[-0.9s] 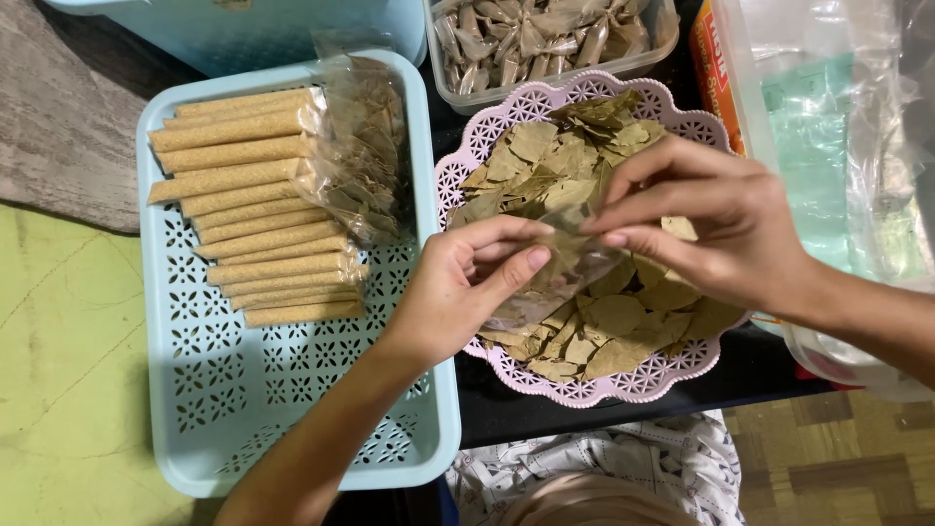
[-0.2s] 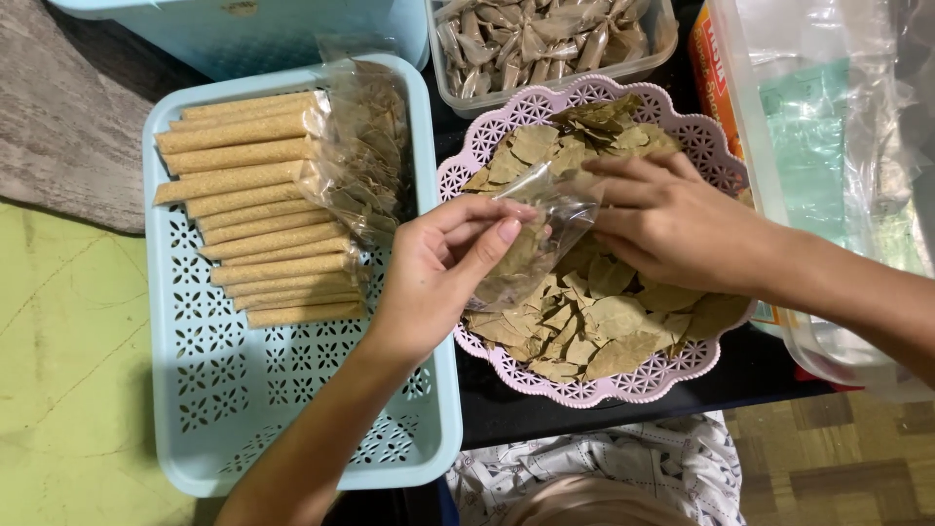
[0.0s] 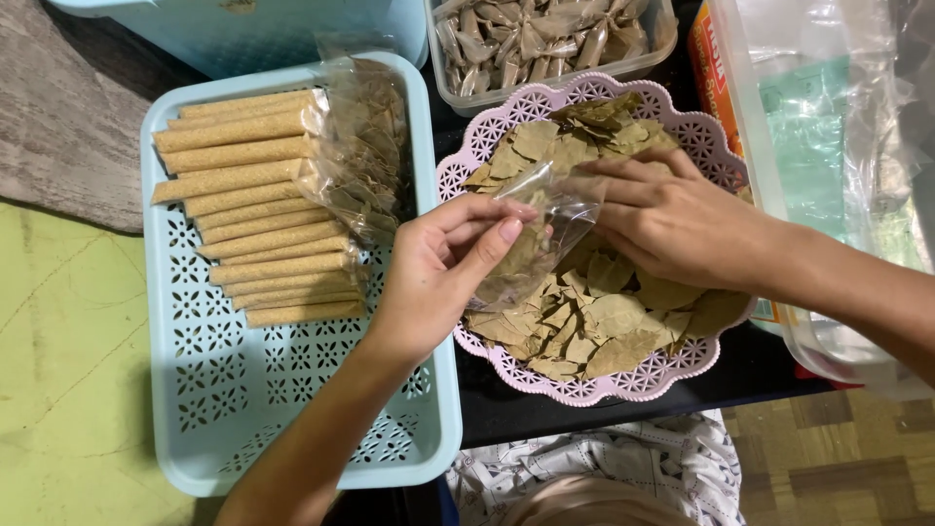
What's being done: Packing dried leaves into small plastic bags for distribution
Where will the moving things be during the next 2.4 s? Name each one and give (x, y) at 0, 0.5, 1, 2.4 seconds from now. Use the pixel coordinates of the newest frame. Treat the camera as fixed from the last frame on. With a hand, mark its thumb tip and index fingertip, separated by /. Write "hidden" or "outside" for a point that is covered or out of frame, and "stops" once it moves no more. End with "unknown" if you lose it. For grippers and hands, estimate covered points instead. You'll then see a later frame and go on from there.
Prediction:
small clear plastic bag of dried leaves: (532, 237) (523, 233) (513, 218) (517, 222)
left hand: (516, 235)/(529, 215) (510, 231)/(523, 213) (493, 220)/(508, 203) (502, 221)/(515, 202)
right hand: (604, 238)/(570, 217) (635, 206)/(608, 193) (611, 225)/(563, 200) (603, 213)/(565, 162)

